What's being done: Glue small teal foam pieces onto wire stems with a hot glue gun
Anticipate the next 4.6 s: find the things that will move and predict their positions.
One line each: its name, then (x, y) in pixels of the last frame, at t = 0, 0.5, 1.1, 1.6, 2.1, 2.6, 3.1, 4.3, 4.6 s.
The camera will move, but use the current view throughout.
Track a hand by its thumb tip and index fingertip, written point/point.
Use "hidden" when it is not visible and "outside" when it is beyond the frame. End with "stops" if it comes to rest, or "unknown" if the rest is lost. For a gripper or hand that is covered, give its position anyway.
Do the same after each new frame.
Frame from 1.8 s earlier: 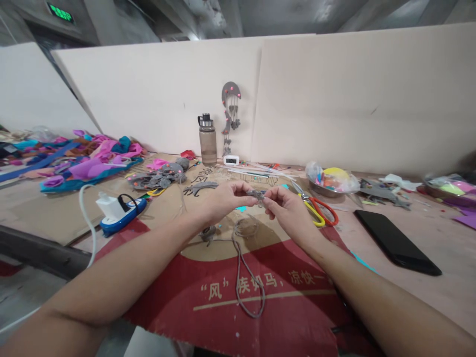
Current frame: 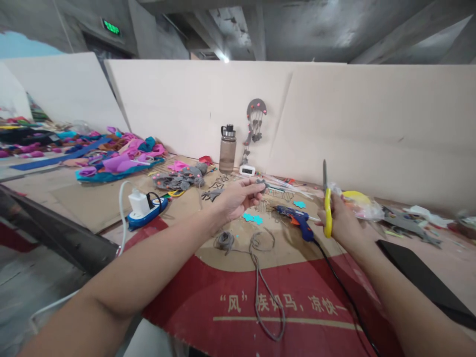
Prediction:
scissors with yellow and red handles: (327, 195) (292, 209) (285, 215) (285, 215) (286, 215) (288, 211) (309, 204) (316, 205) (310, 204)
small gray and teal star piece: (262, 182) (260, 184) (260, 189) (260, 190) (262, 189) (267, 194) (270, 195) (269, 199) (268, 194)
left hand: (266, 187)/(259, 188) (265, 190)/(258, 189) (276, 198)/(263, 197) (275, 200)/(265, 197) (275, 199)/(263, 197) (273, 197)/(263, 193) (275, 196)/(265, 194) (276, 205)/(266, 199) (276, 201)/(268, 199)
right hand: (318, 209)/(321, 193) (280, 226)/(285, 201) (278, 225)/(279, 205) (278, 223)/(280, 205) (279, 222)/(280, 205) (277, 224)/(282, 204) (291, 210)/(294, 201) (295, 210)/(297, 202) (291, 214)/(297, 201)

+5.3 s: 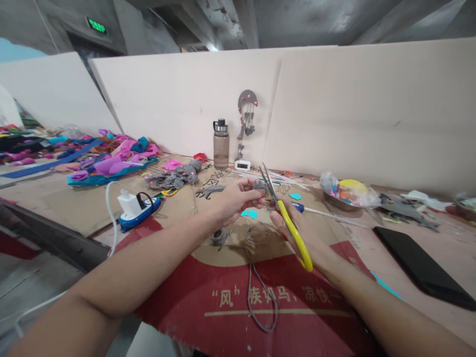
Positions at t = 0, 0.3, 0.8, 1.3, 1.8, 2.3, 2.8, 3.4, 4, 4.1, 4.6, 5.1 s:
left hand: (268, 194)/(263, 188) (268, 195)/(263, 187) (262, 190)/(254, 188) (263, 194)/(260, 193) (260, 193)/(257, 194) (260, 191)/(252, 193) (261, 193)/(251, 193) (260, 192)/(251, 195) (259, 193)/(251, 195) (258, 194)/(250, 195) (258, 194)/(248, 193) (262, 190)/(257, 174)
right hand: (270, 214)/(267, 206) (269, 215)/(267, 209) (271, 214)/(272, 208) (268, 218)/(271, 217) (267, 218)/(272, 219) (269, 213)/(271, 218) (268, 218)/(271, 218) (267, 217)/(271, 219) (266, 220)/(272, 220) (266, 220)/(272, 221) (275, 209)/(272, 210) (274, 206)/(275, 205)

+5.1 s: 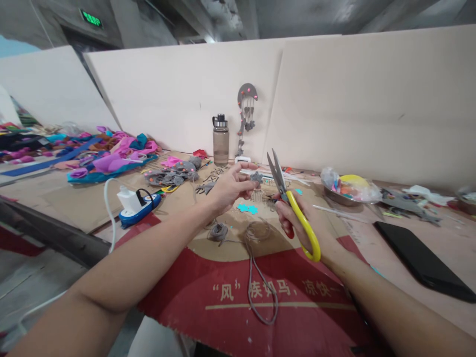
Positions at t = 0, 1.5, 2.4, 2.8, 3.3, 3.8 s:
scissors with yellow and red handles: (287, 196) (283, 196) (277, 201) (277, 201) (277, 201) (301, 196)
small gray and teal star piece: (257, 178) (253, 172) (258, 181) (258, 182) (258, 182) (265, 198)
left hand: (262, 185)/(257, 169) (256, 175)/(246, 181) (262, 183)/(248, 189) (263, 184)/(249, 189) (263, 185)/(249, 191) (268, 198)/(254, 200)
right hand: (275, 201)/(275, 200) (271, 206)/(273, 200) (267, 210)/(274, 214) (266, 213)/(275, 215) (269, 212)/(273, 213) (280, 204)/(290, 188)

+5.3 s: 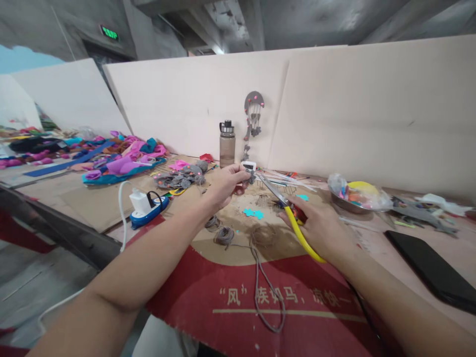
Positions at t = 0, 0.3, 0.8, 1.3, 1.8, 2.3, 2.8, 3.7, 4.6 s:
right hand: (283, 213)/(284, 203) (283, 215)/(284, 205) (283, 216)/(280, 204) (283, 215)/(284, 206) (282, 213)/(283, 202) (292, 212)/(288, 198) stops

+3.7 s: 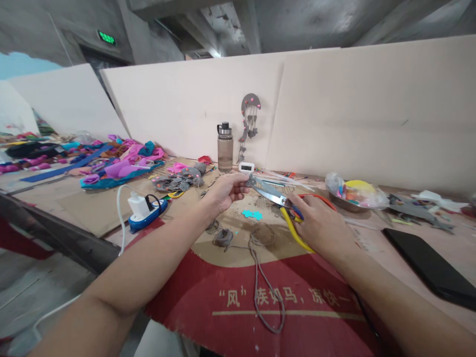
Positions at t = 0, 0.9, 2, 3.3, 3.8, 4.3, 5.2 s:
small gray and teal star piece: (252, 180) (252, 182) (252, 181) (256, 183) (256, 184) (258, 183) (259, 188)
left hand: (248, 179)/(247, 179) (249, 178)/(250, 180) (248, 178)/(248, 178) (252, 183)/(250, 182) (257, 186)/(255, 186) (259, 184)/(250, 187) (264, 188)/(257, 191)
right hand: (292, 211)/(288, 199) (291, 212)/(288, 199) (289, 209)/(285, 201) (299, 209)/(291, 196) (287, 207)/(287, 198) (277, 212)/(280, 215) (271, 217)/(279, 221)

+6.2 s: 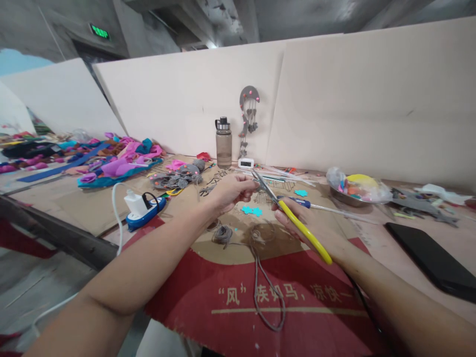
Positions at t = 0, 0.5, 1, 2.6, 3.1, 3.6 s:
left hand: (262, 185)/(251, 190) (262, 186)/(255, 191) (264, 187)/(258, 190) (264, 189)/(257, 186) (264, 193)/(263, 191) (263, 193)/(264, 191)

